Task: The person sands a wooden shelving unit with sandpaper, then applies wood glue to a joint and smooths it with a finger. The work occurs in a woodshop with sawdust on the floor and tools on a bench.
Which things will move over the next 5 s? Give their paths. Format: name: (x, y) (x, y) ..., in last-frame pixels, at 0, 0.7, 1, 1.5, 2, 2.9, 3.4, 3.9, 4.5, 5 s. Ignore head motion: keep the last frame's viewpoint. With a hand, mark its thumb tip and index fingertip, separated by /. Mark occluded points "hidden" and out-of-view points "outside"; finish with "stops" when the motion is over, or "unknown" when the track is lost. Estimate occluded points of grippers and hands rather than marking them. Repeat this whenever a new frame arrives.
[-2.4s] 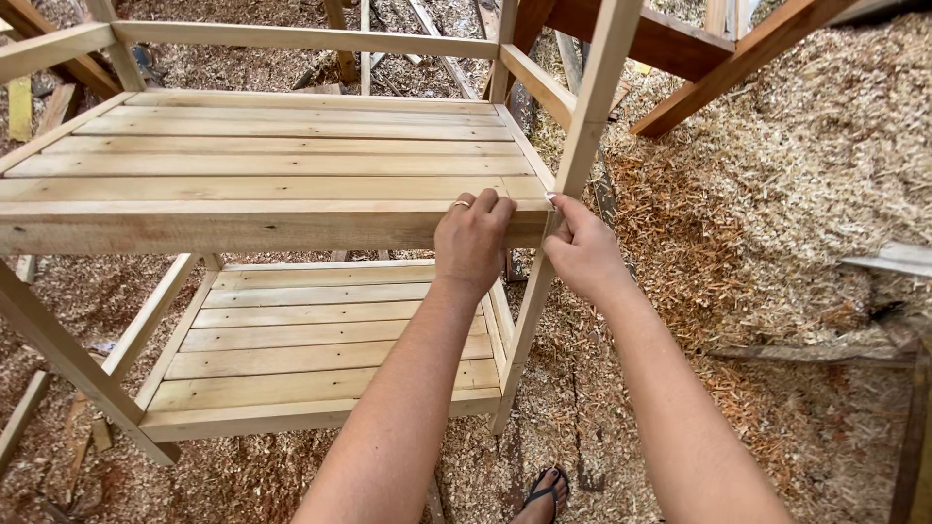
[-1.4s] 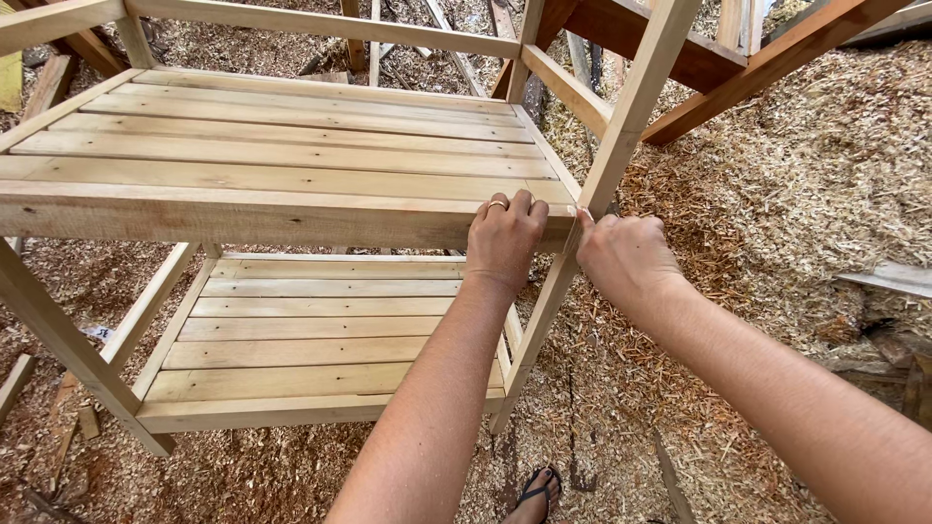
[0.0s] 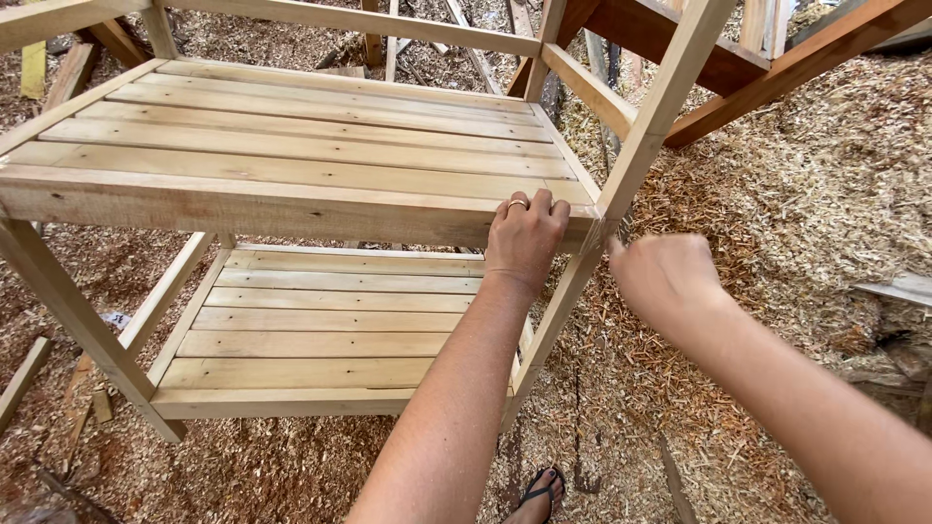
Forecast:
left hand: (542, 230)/(552, 211) (534, 237)/(545, 213) (536, 236)/(548, 212) (534, 235)/(546, 216) (530, 240)/(543, 216) (528, 238)/(543, 218) stops
right hand: (621, 257)/(632, 253) (591, 255)/(591, 207) (594, 258)/(596, 211) (613, 277)/(607, 225) (619, 242)/(599, 207) (596, 262)/(582, 206) (619, 278)/(603, 235) (630, 252)/(605, 208) (616, 247)/(596, 215) (604, 277)/(595, 216)

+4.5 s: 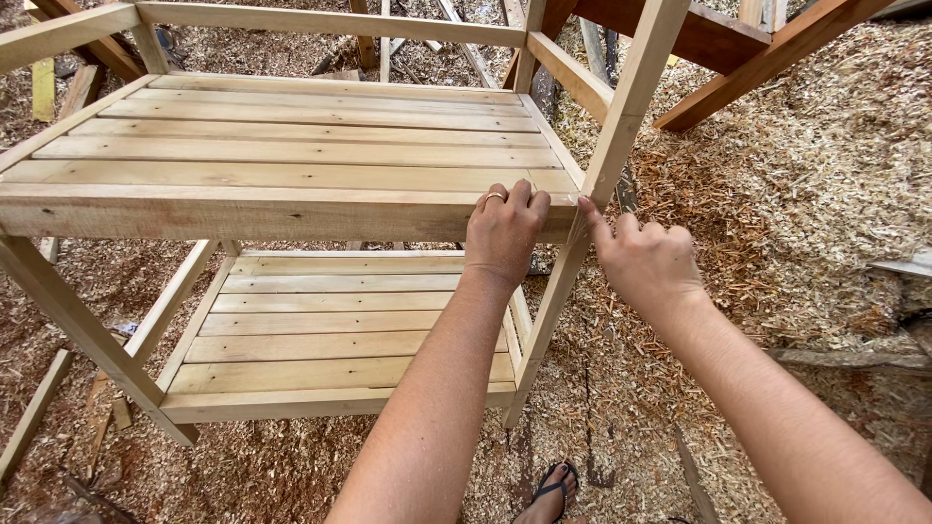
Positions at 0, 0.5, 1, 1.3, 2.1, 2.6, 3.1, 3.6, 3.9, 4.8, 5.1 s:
right hand: (609, 233)/(587, 201) (597, 265)/(584, 202) (570, 268)/(582, 211) (569, 280)/(575, 221) (559, 311)/(556, 266) (568, 268)/(575, 224) (584, 274)/(581, 222) (568, 232)/(567, 197) (594, 236)/(590, 187) (602, 260)/(597, 216) (600, 255)/(581, 215)

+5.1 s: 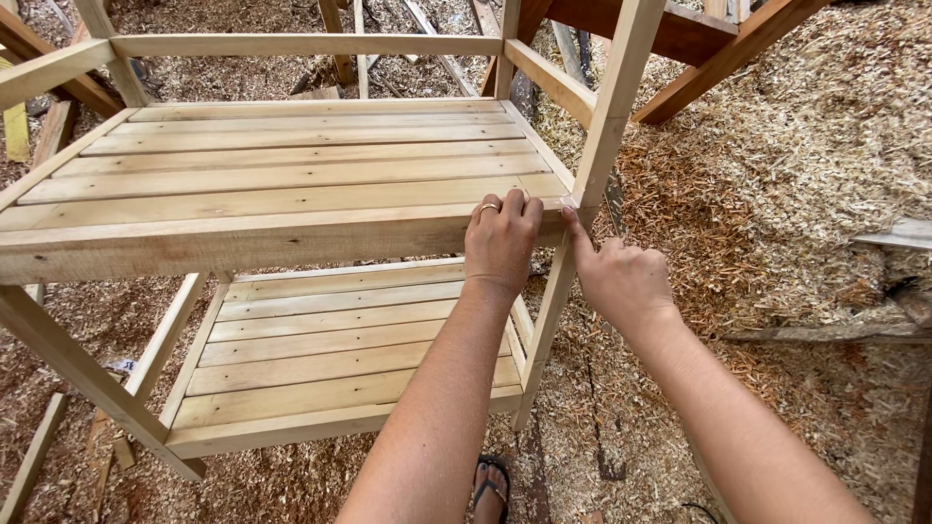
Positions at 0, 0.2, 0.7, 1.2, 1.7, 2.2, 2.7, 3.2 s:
left hand: (514, 233)/(522, 211) (511, 235)/(521, 211) (502, 231)/(514, 210) (491, 233)/(505, 211) (494, 229)/(506, 196) (413, 255)/(403, 198) (119, 304)/(10, 261) (115, 284)/(62, 241)
right hand: (591, 250)/(569, 212) (595, 247)/(576, 210) (577, 270)/(576, 204) (559, 284)/(559, 223) (551, 314)/(540, 259) (445, 291)/(443, 214) (164, 296)/(59, 237) (134, 283)/(73, 212)

